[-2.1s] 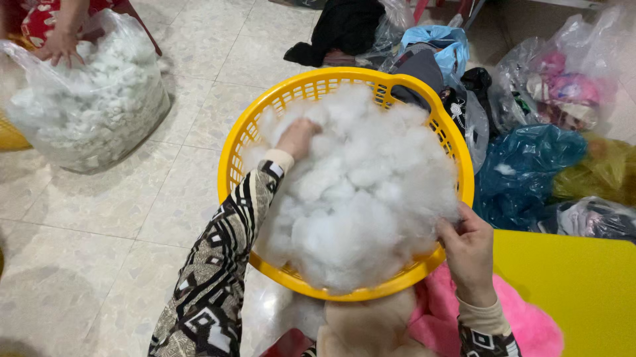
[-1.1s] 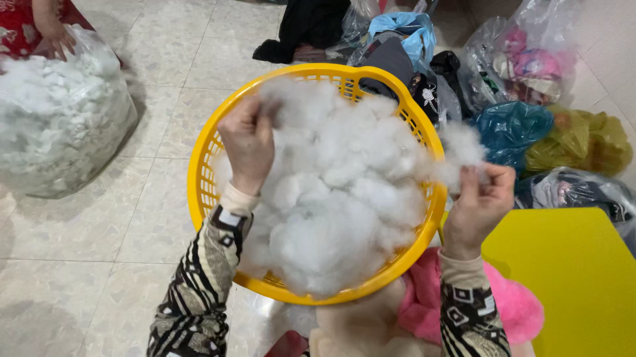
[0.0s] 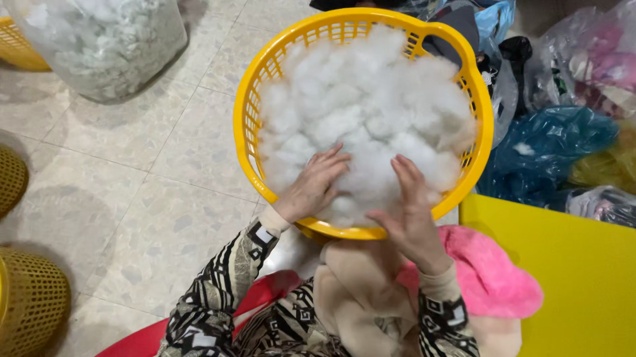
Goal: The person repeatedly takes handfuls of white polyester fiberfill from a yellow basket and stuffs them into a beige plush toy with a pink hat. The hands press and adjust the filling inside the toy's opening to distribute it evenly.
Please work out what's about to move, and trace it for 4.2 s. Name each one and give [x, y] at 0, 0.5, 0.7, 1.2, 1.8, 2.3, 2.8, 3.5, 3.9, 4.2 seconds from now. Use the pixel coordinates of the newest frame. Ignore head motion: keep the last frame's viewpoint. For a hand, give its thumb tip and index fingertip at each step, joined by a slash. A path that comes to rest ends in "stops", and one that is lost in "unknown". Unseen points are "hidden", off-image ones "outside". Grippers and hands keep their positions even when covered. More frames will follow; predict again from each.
white polyester fiberfill: [363, 134] [351, 150] [353, 149] [352, 154] [370, 150] [372, 151] [346, 165] [362, 147] [353, 146] [354, 138]
left hand: [346, 192]/[350, 170] [336, 162]/[327, 131] [359, 178]/[357, 148] [320, 144]/[331, 147] [346, 127]/[356, 120] [356, 107]/[343, 77] [332, 163]/[333, 161] [347, 123]/[346, 77] [356, 195]/[331, 135] [364, 189]/[356, 159]
right hand: [366, 213]/[393, 160] [367, 190]/[396, 147] [359, 208]/[387, 154] [351, 209]/[346, 189] [356, 201]/[395, 160] [456, 136]/[473, 118] [358, 173]/[370, 146] [381, 171]/[383, 158] [398, 160]/[402, 144] [352, 213]/[386, 171]

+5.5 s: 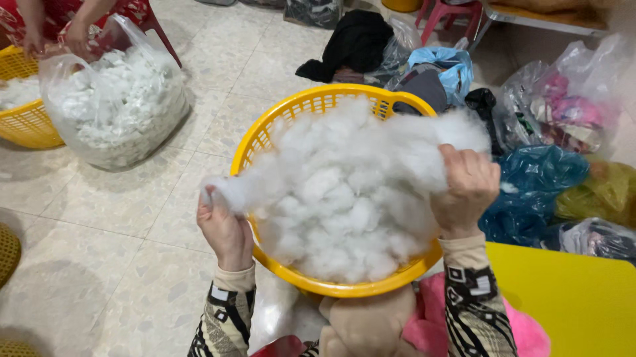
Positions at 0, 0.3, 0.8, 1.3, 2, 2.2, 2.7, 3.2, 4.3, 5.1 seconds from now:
white polyester fiberfill: [348, 178] [346, 185] [348, 186] [350, 183] [347, 189] [350, 186] [347, 192] [350, 183] [358, 178] [361, 189]
left hand: [222, 185]/[235, 176] [283, 199]/[290, 186] [286, 198]/[289, 196] [329, 259]/[325, 218] [356, 214]/[369, 199] [350, 224]/[363, 214] [274, 210]/[268, 183] [285, 222]/[295, 202] [269, 183]/[274, 154] [328, 248]/[313, 191]
right hand: [428, 164]/[440, 147] [368, 212]/[353, 174] [351, 238]/[343, 226] [378, 224]/[394, 199] [357, 233]/[387, 194] [375, 217]/[372, 197] [371, 219]/[383, 176] [309, 227]/[300, 208] [304, 152]/[306, 116] [433, 219]/[437, 216]

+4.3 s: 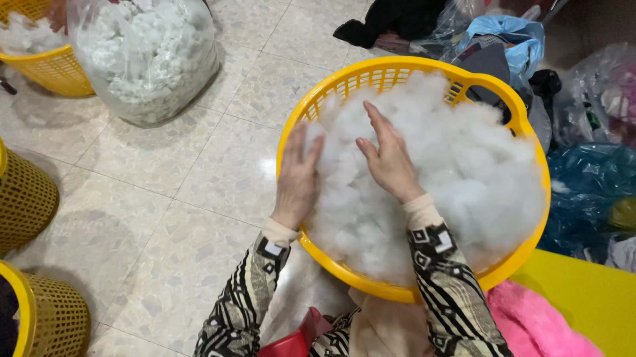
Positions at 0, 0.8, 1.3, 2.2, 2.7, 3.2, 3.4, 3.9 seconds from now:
white polyester fiberfill: [417, 178] [424, 194] [436, 200] [451, 198] [388, 194] [414, 183] [420, 187] [422, 186]
left hand: [313, 170]/[324, 141] [381, 255]/[375, 193] [385, 227]/[394, 222] [396, 133]/[413, 123] [392, 200]/[390, 177] [436, 156]/[436, 131] [418, 197]/[426, 154] [402, 247]/[405, 232]
right hand: [358, 142]/[366, 101] [498, 234]/[504, 231] [569, 259]/[592, 256] [598, 232]/[595, 232] [410, 195]/[423, 172] [489, 178]/[517, 140] [502, 212]/[512, 182] [397, 257]/[434, 200]

